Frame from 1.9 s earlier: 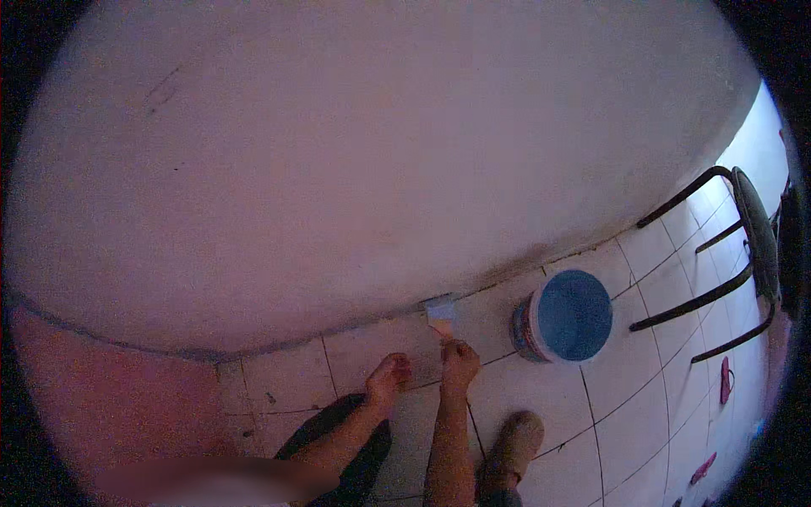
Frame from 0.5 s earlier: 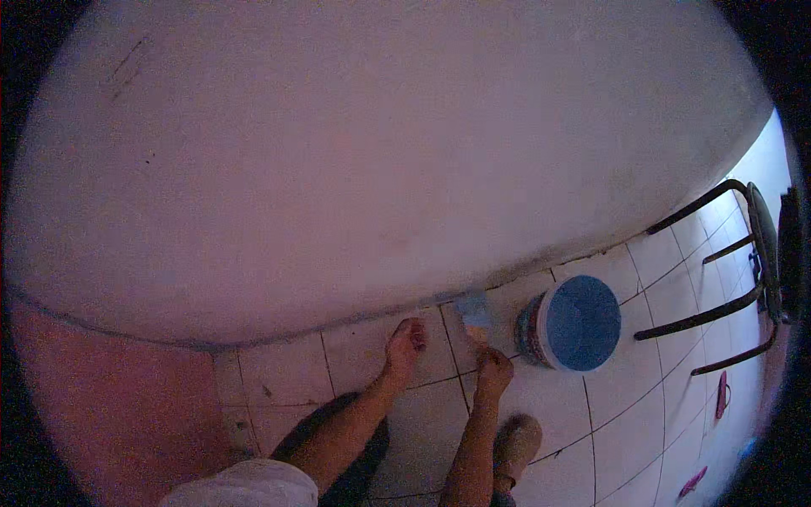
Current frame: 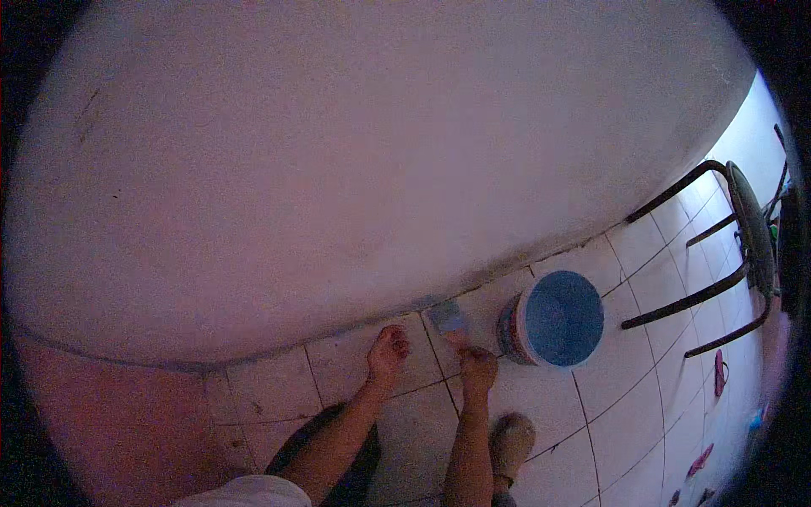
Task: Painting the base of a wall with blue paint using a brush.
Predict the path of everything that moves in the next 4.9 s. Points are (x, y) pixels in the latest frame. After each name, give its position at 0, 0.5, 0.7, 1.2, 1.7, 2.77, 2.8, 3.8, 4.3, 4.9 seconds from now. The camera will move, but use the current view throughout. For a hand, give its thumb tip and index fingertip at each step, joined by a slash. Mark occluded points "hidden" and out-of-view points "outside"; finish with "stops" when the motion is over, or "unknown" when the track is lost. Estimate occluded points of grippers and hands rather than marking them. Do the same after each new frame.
paintbrush with wooden handle: (452, 328) (465, 332) (460, 318) (468, 344) (605, 402) (465, 317) (465, 318) (470, 303) (465, 302) (463, 331)
left hand: (385, 332)/(397, 327) (387, 331)/(399, 328) (390, 330)/(400, 328) (383, 350)/(392, 351) (346, 346)/(358, 347) (412, 337)/(419, 344) (413, 336)/(420, 343) (409, 348)/(417, 350) (400, 351)/(408, 354) (381, 345)/(388, 348)
right hand: (459, 349)/(467, 357) (472, 350)/(471, 363) (469, 337)/(471, 347) (467, 368)/(471, 382) (631, 451)/(628, 448) (474, 335)/(477, 341) (473, 335)/(477, 341) (477, 327)/(476, 330) (473, 321)/(471, 328) (470, 355)/(468, 358)

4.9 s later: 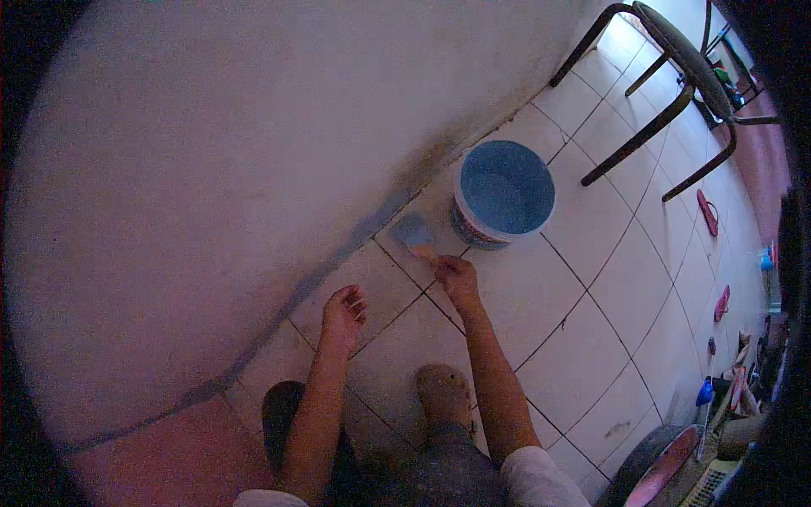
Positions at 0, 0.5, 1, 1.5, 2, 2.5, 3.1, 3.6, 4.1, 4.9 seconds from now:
paintbrush with wooden handle: (419, 243) (384, 235) (381, 262) (390, 283) (551, 205) (493, 202) (582, 253) (594, 252) (621, 268) (521, 231)
bucket of blue paint: (502, 194) (502, 194) (502, 194) (502, 194) (502, 194) (517, 201) (574, 246) (587, 253) stops
left hand: (346, 289)/(354, 289) (337, 300)/(347, 297) (333, 296)/(341, 294) (333, 297)/(340, 295) (397, 259)/(410, 260) (445, 181)/(466, 183) (523, 242)/(538, 252) (517, 290)/(537, 300) (447, 285)/(468, 289) (395, 272)/(412, 271)
right hand: (436, 264)/(436, 268) (400, 252)/(403, 256) (398, 280)/(402, 289) (409, 309)/(407, 311) (590, 221)/(596, 216) (496, 202)/(510, 202) (578, 255)/(603, 254) (612, 258)/(630, 258) (653, 280)/(656, 288) (540, 262)/(533, 269)

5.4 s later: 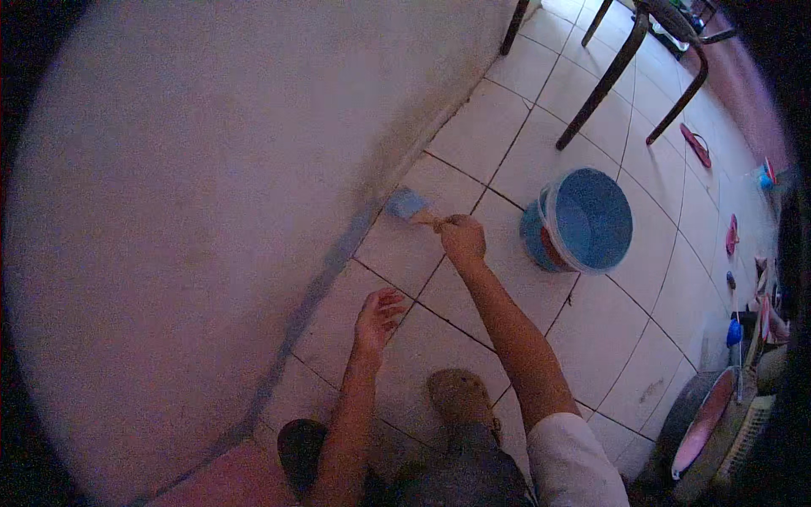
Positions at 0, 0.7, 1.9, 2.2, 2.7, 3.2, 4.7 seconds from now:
paintbrush with wooden handle: (417, 212) (405, 204) (446, 216) (433, 200) (414, 181) (441, 194) (413, 213)
left hand: (374, 293)/(391, 289) (344, 309)/(359, 306) (396, 292)/(408, 292) (393, 290)/(402, 287) (396, 282)/(396, 279) (433, 306)/(414, 288) (425, 319)/(398, 273)
right hand: (436, 224)/(443, 227) (429, 213)/(435, 216) (470, 233)/(468, 241) (457, 210)/(461, 219) (430, 186)/(442, 193) (462, 207)/(464, 215) (434, 224)/(438, 230)

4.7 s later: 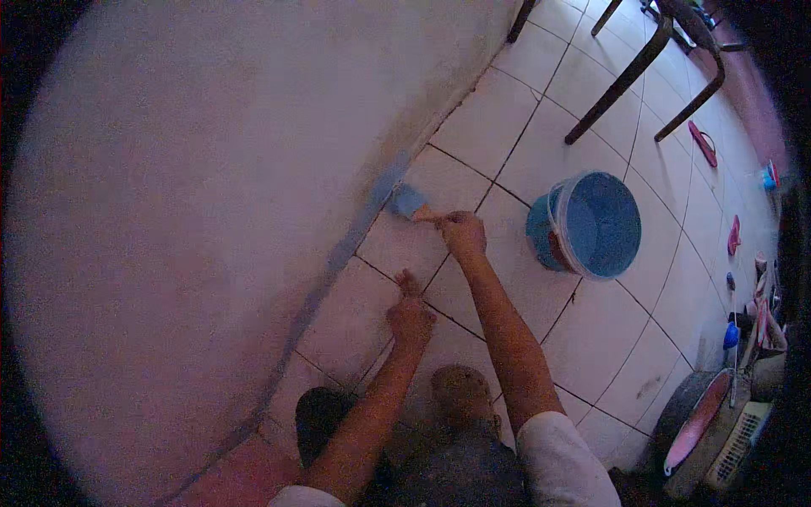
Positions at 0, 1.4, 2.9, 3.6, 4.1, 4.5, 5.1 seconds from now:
paintbrush with wooden handle: (418, 209) (464, 156) (449, 153) (437, 133) (429, 132) (431, 168) (521, 197)
left hand: (430, 317)/(402, 271) (421, 307)/(412, 264) (438, 309)/(412, 263) (426, 311)/(425, 259) (426, 315)/(405, 266) (421, 312)/(413, 266) (439, 304)/(406, 263)
right hand: (439, 221)/(443, 226) (484, 175)/(480, 182) (470, 165)/(466, 175) (464, 150)/(457, 162) (458, 152)/(465, 162) (447, 188)/(457, 208) (555, 239)/(538, 253)

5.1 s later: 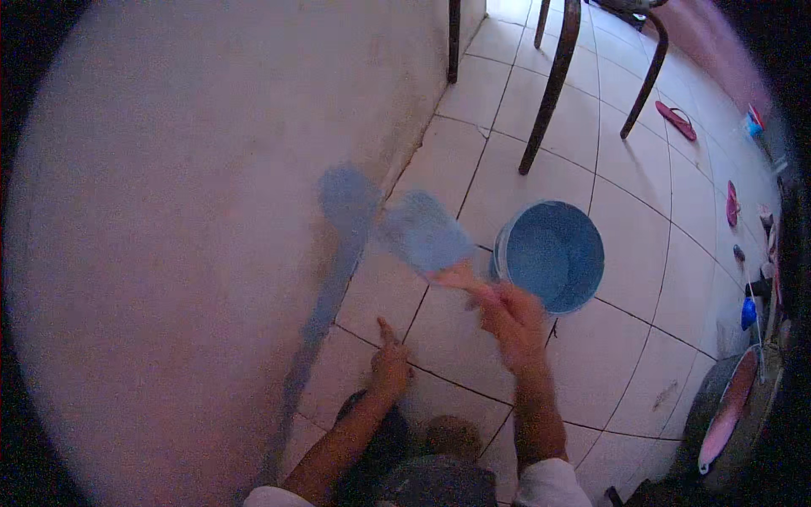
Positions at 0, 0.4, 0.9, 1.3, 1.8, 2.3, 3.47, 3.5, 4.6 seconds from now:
paintbrush with wooden handle: (444, 257) (553, 241) (525, 251) (533, 250) (491, 237) (471, 220) (411, 203) (411, 202) (395, 203)
left hand: (415, 359)/(380, 325) (396, 339)/(389, 322) (413, 330)/(412, 317) (423, 327)/(416, 311) (428, 328)/(422, 311) (420, 323)/(413, 308) (388, 299)/(387, 296) stops
right hand: (482, 292)/(474, 307) (567, 245)/(588, 258) (549, 253)/(557, 270) (551, 247)/(563, 264) (512, 286)/(503, 300) (489, 241)/(488, 249) (422, 203)/(447, 210) (421, 203)/(447, 209) (404, 203)/(433, 210)

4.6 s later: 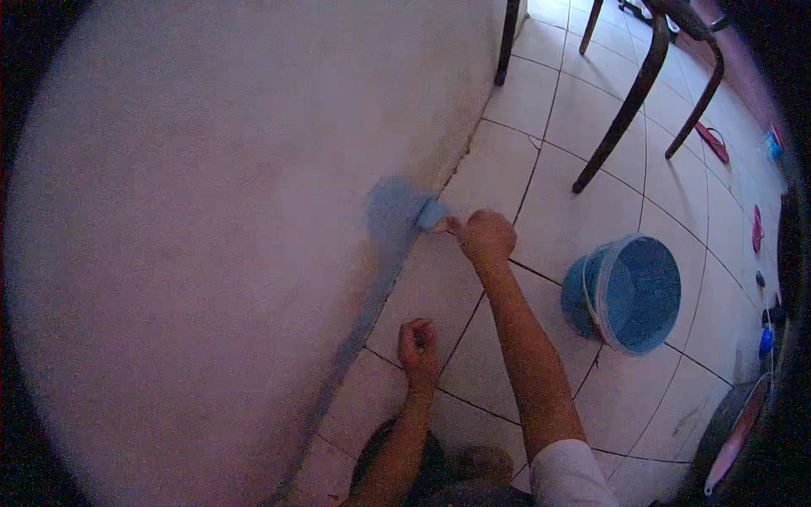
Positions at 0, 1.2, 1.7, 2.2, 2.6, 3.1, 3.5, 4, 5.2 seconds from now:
paintbrush with wooden handle: (438, 219) (487, 174) (414, 226) (468, 220) (393, 277) (412, 273) (431, 288) (391, 293) (366, 323)
right hand: (451, 220)/(480, 228) (500, 185)/(514, 202) (440, 276)/(444, 259) (498, 240)/(497, 244) (401, 315)/(406, 314) (453, 305)/(440, 311) (454, 305)/(455, 310) (433, 306)/(428, 314) (394, 345)/(413, 352)

